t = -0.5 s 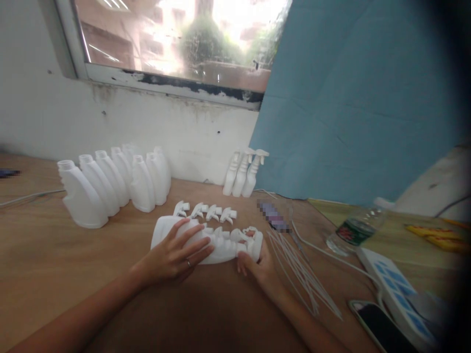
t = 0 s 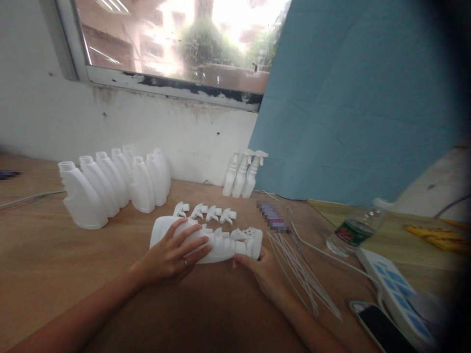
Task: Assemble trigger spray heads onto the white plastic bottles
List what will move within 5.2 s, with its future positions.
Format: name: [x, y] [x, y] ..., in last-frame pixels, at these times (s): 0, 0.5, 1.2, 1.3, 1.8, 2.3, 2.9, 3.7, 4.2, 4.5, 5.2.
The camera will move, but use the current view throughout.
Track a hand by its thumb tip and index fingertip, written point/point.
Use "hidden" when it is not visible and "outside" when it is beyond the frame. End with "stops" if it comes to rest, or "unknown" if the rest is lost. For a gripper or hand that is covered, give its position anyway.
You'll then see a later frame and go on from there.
white plastic bottle: [191, 241] [193, 240] [199, 232] [214, 223] [215, 174] [222, 177] stops
white trigger spray head with tube: [251, 245] [259, 250] [274, 238] [276, 237] [229, 142] [225, 151] [229, 154] stops
white trigger spray head: [183, 253] [183, 253] [183, 253] [183, 253] [183, 253] [183, 253] [183, 253] [179, 252] [179, 262] [211, 280] [217, 263]
small white gasket ring: hidden hidden hidden hidden hidden hidden hidden hidden hidden [250, 235] [219, 258]
left hand: [195, 257]/[210, 249] [218, 265]/[229, 237] [227, 256]/[239, 222] [218, 238]/[228, 210] [210, 180]/[207, 174] [222, 180]/[216, 176] [224, 183]/[219, 178] [177, 253]/[184, 242] [178, 264]/[183, 249] [205, 285]/[208, 273] [216, 272]/[218, 256]

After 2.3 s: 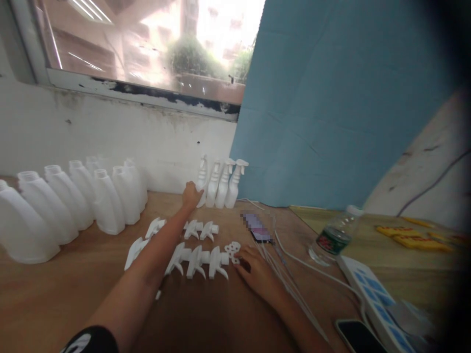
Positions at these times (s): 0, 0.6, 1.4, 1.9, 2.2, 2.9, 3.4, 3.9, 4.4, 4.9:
white trigger spray head: [158, 292] [158, 292] [130, 294] [131, 308] [174, 326] [180, 300] [177, 303] stops
small white gasket ring: hidden hidden hidden hidden [228, 253] [190, 287] hidden hidden hidden hidden
left hand: [202, 190]/[196, 186] [204, 193]/[198, 188] [139, 287]/[150, 270] [139, 302]/[148, 280] [173, 325]/[177, 308] [187, 305]/[190, 284] [184, 309]/[187, 287] [183, 316]/[189, 286] [183, 308]/[188, 298] [183, 309]/[190, 295]
right hand: [238, 263]/[233, 259] [238, 260]/[233, 254] [238, 252]/[236, 248] [236, 252]/[233, 246] [229, 257]/[225, 247] [197, 291]/[190, 286] [194, 310]/[182, 294] [196, 307]/[188, 289] [193, 306]/[184, 293] [194, 306]/[184, 292]

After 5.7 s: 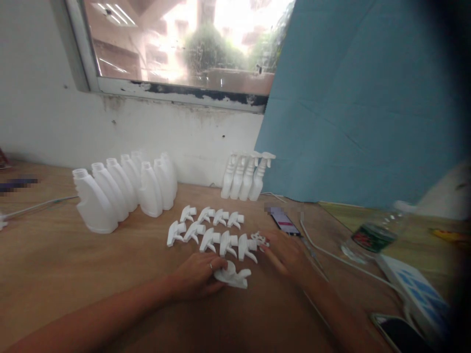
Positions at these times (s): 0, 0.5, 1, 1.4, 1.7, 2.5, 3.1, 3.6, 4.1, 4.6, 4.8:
white trigger spray head: [232, 277] [230, 279] [230, 279] [230, 280] [231, 279] [231, 278] [229, 278] [223, 277] [226, 269] [277, 227] [288, 229]
thin translucent dip tube: hidden hidden [301, 272] [301, 273] [309, 243] [278, 221] [259, 231] [253, 246] [220, 215] [246, 212] [257, 213]
left hand: [222, 283]/[226, 269] [220, 285]/[229, 274] [220, 288]/[231, 272] [220, 288]/[232, 272] [220, 287]/[230, 274] [227, 289]/[229, 274] [226, 290]/[227, 274] [228, 289]/[230, 275] [222, 280]/[223, 265] [158, 200]/[139, 185] [161, 205]/[137, 188]
right hand: [264, 247]/[257, 236] [278, 244]/[284, 249] [283, 240]/[283, 243] [285, 239]/[285, 244] [294, 225]/[293, 225] [251, 241]/[253, 250] [229, 260]/[235, 268] [226, 268]/[233, 277] [229, 281]/[232, 265] [280, 233]/[282, 226] [293, 229]/[290, 223]

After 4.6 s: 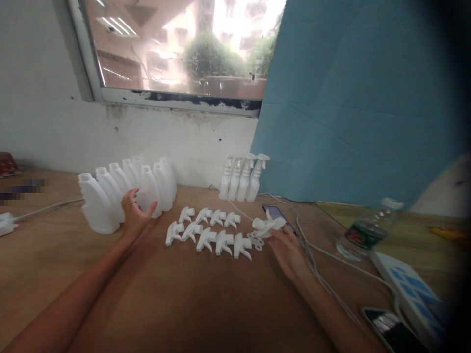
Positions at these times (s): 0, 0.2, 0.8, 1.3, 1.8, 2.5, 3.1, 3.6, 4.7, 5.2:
white trigger spray head: [268, 226] [279, 227] [280, 229] [288, 225] [292, 224] [256, 239] [254, 243] [253, 244] [255, 249] [254, 255]
white plastic bottle: [149, 190] [150, 192] [163, 199] [182, 215] [182, 216] [202, 240] [204, 245] [203, 245] [203, 248] [204, 252]
thin translucent dip tube: [240, 212] [251, 212] [245, 216] [248, 218] [250, 220] hidden hidden hidden hidden hidden
left hand: [157, 201]/[139, 187] [160, 207]/[137, 190] [164, 218]/[153, 203] [170, 232]/[172, 223] [169, 234]/[173, 224] [182, 260]/[195, 246] [185, 266]/[197, 252] [185, 268]/[197, 251] [185, 270]/[197, 254] [202, 279]/[217, 242]
right hand: [271, 230]/[273, 224] [284, 226]/[282, 222] [285, 227]/[284, 225] [293, 223]/[292, 223] [297, 222]/[296, 223] [259, 245]/[259, 229] [247, 248]/[250, 237] [246, 248]/[250, 233] [245, 251]/[247, 249] [243, 250]/[246, 261]

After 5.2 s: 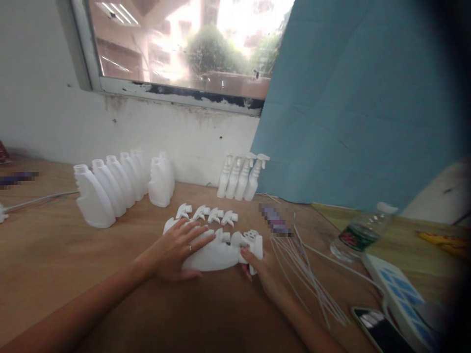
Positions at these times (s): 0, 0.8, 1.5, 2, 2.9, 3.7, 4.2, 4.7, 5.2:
white trigger spray head: [252, 253] [263, 247] [208, 148] [220, 155] stops
white plastic bottle: [202, 249] [208, 257] [207, 178] [214, 180] stops
white trigger spray head: [175, 228] [175, 228] [175, 228] [175, 228] [175, 228] [173, 228] [172, 216] [217, 273] [213, 272]
small white gasket ring: hidden hidden hidden hidden hidden [257, 238] [257, 237] [227, 255] [217, 264]
left hand: [199, 276]/[216, 239] [213, 264]/[215, 235] [207, 177]/[204, 171] [217, 180]/[212, 175] [199, 229]/[206, 226] [180, 235]/[182, 216] [178, 222]/[174, 211] [214, 265]/[216, 258] [208, 269]/[209, 263]
right hand: [240, 247]/[243, 258] [248, 249]/[243, 250] [260, 245]/[254, 242] [256, 245]/[256, 245] [261, 239]/[255, 235] [262, 235]/[258, 234] [260, 236]/[258, 235] [235, 260]/[230, 257] [229, 276]/[218, 268]

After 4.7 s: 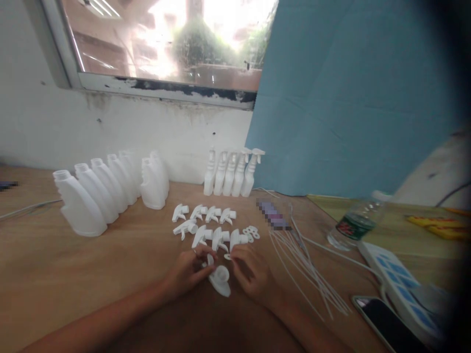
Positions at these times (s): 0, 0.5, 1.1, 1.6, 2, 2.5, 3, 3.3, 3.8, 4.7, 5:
thin translucent dip tube: hidden hidden hidden hidden hidden hidden hidden [292, 276] [288, 247] [242, 217] [242, 222]
small white gasket ring: [228, 257] [218, 267] hidden hidden hidden hidden hidden hidden hidden hidden hidden
left hand: [215, 268]/[217, 260] [210, 272]/[210, 266] [212, 287]/[223, 273] [211, 285]/[219, 277] [211, 284]/[220, 275] [208, 284]/[214, 275] [207, 282]/[218, 269] [207, 284]/[217, 269] [207, 283]/[220, 264] stops
right hand: [237, 261]/[231, 258] [232, 278]/[219, 271] [220, 294]/[216, 273] [220, 291]/[216, 275] [221, 287]/[215, 278] [224, 286]/[223, 259] [269, 236]/[269, 240] [276, 247]/[272, 245] [275, 237]/[273, 227] [225, 243]/[225, 253] [221, 246]/[220, 256]

